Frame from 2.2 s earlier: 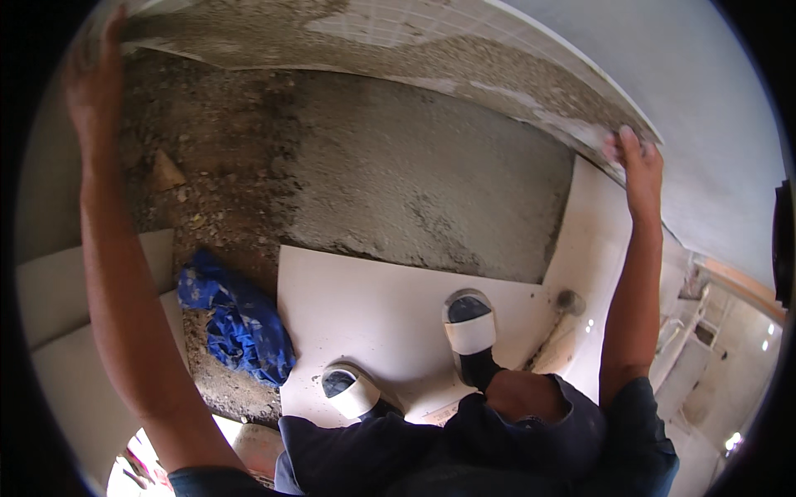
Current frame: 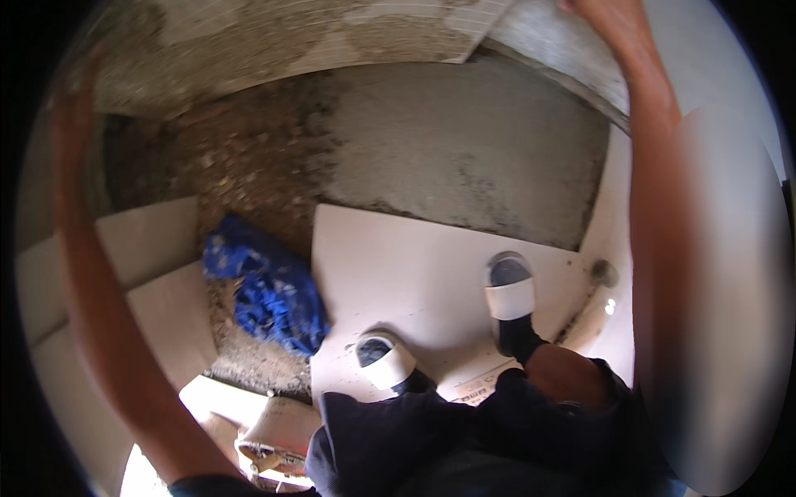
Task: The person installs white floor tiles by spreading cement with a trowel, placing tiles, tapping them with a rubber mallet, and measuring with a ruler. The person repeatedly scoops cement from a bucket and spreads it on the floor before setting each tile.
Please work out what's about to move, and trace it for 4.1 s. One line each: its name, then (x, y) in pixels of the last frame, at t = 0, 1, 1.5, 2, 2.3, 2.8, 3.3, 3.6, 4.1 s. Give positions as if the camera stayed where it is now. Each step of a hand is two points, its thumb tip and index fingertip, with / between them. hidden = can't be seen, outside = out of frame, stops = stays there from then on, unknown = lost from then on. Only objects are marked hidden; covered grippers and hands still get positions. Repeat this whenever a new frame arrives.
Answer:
large tile with cement-coated back: (280, 43) (270, 6) stops
rubber mallet with wooden handle: (596, 283) (596, 283) (593, 282) (580, 303) (571, 325) (555, 361) (537, 393) (537, 393) hidden
left hand: (103, 60)/(98, 40) (257, 311)/(235, 303) (317, 305)/(293, 289) (378, 122)/(361, 81) (431, 192)/(410, 143) (364, 159)/(345, 134) (333, 187)/(303, 167) (347, 208)/(303, 192) (370, 203)/(335, 182)
right hand: outside (584, 306)/(585, 312) (568, 315)/(571, 315) (549, 360)/(552, 361) (505, 416)/(507, 420) (640, 349)/(644, 353) (664, 332)/(665, 332) stops

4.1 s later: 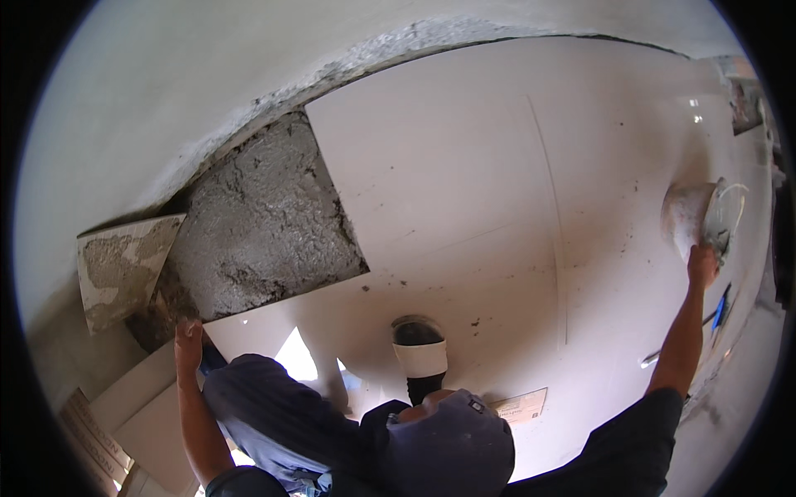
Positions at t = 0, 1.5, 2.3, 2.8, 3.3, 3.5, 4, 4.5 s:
small bucket of wet cement slurry: (699, 220) hidden hidden hidden (627, 264) stops
metal trowel with wooden handle: hidden (280, 477) (284, 469) (246, 470) (232, 304) (229, 251) (258, 255) (313, 261)
left hand: (194, 325)/(187, 318) (346, 423)/(352, 435) (348, 424)/(349, 432) (354, 430)/(350, 438) (256, 381)/(235, 382) (233, 329)/(216, 329) stops
right hand: (698, 249)/(706, 250) (275, 473)/(269, 469) (275, 467)/(270, 462) (252, 469)/(250, 458) (259, 331)/(252, 313) (264, 291)/(268, 273) (263, 258)/(282, 239) (325, 260)/(339, 242)

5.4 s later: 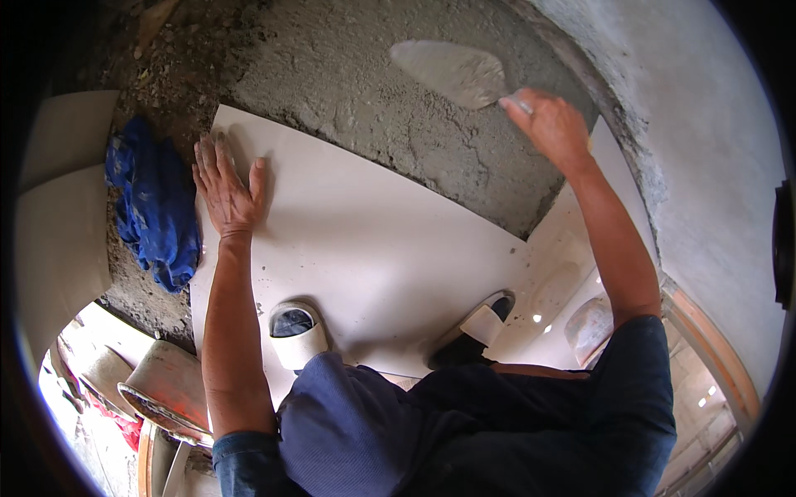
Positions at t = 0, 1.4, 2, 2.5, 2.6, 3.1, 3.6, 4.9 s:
metal trowel with wooden handle: (460, 75) (485, 129) (455, 92) (355, 125) (392, 94) (357, 83) (360, 103) (127, 417)
left hand: (261, 160)/(218, 133) (262, 157)/(222, 131) (267, 157)/(230, 132) (270, 152)/(240, 127) (272, 152)/(241, 127) (271, 152)/(241, 126) (273, 152)/(240, 126) (266, 347)/(241, 349)
right hand: (505, 104)/(522, 102) (513, 100)/(518, 89) (497, 125)/(516, 141) (396, 151)/(416, 158) (420, 137)/(440, 140) (381, 143)/(408, 139) (413, 112)/(443, 107) (125, 412)/(114, 402)

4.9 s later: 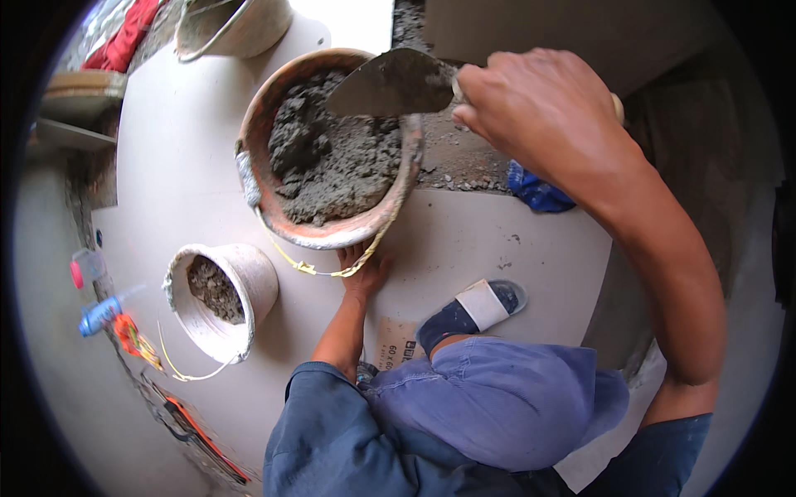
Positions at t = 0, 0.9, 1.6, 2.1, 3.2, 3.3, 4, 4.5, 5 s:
metal trowel with wooden handle: (404, 83) (492, 178) (645, 266) (617, 248) (620, 265) (615, 282) (614, 305) (622, 270) (603, 324)
left hand: (387, 259)/(364, 228) (376, 253)/(350, 224) (587, 223)/(589, 194) (586, 226)/(584, 198) (587, 225)/(584, 195) stops
right hand: (477, 113)/(498, 101) (525, 240)/(518, 229) (626, 300)/(628, 302) (629, 275)/(622, 283) (636, 287)/(636, 294) (632, 303)/(631, 311) (625, 326)/(626, 331) (633, 296)/(636, 301) (612, 346)/(611, 353)

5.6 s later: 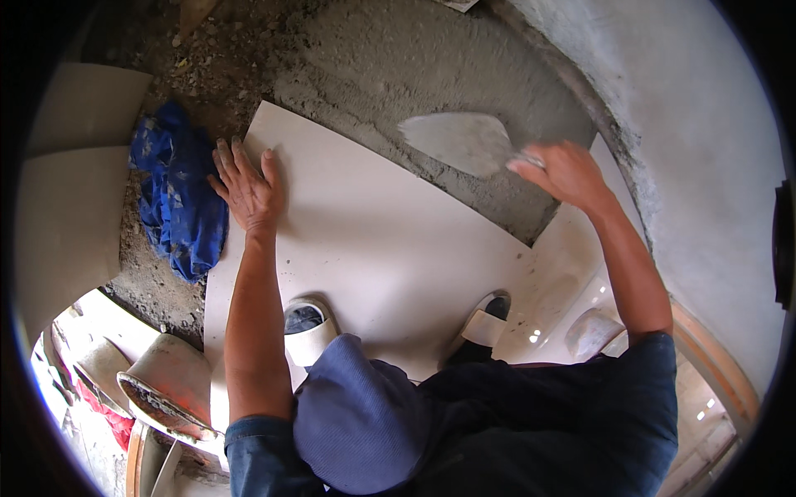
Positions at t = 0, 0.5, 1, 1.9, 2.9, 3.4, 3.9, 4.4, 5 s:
metal trowel with wooden handle: (466, 143) (470, 172) (477, 156) (409, 115) (520, 194) (497, 160) (553, 204) (152, 423) (148, 396)
left hand: (269, 151)/(232, 138) (267, 151)/(230, 138) (227, 273)/(194, 250) (280, 393)/(252, 381) (267, 379)/(243, 362) (274, 377)/(250, 361) (287, 375)/(263, 364) (293, 371)/(270, 369) unknown
right hand: (513, 169)/(532, 165) (511, 190)/(528, 185) (525, 173)/(538, 169) (455, 110)/(476, 100) (558, 199)/(565, 187) (537, 170)/(552, 161) (582, 221)/(593, 215) (169, 434)/(149, 412) (149, 396)/(140, 384)

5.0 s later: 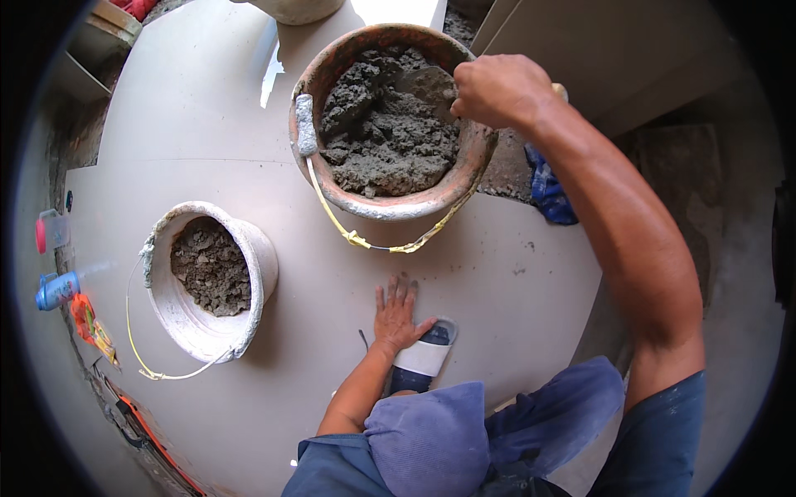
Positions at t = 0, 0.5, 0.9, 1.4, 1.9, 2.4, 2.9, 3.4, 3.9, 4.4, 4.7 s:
metal trowel with wooden handle: (432, 89) (581, 245) (578, 390) (573, 415) (573, 394) (597, 373) (558, 379) (567, 373) (606, 345) (493, 109) (440, 116)
right hand: (461, 106)/(478, 99) (591, 291)/(581, 275) (563, 423)/(561, 420) (549, 416)/(548, 420) (561, 415)/(559, 417) (594, 389)/(583, 391) (553, 400)/(542, 405) (565, 391)/(553, 396) (602, 384)/(603, 379) (544, 143)/(556, 141) (479, 121)/(498, 117)

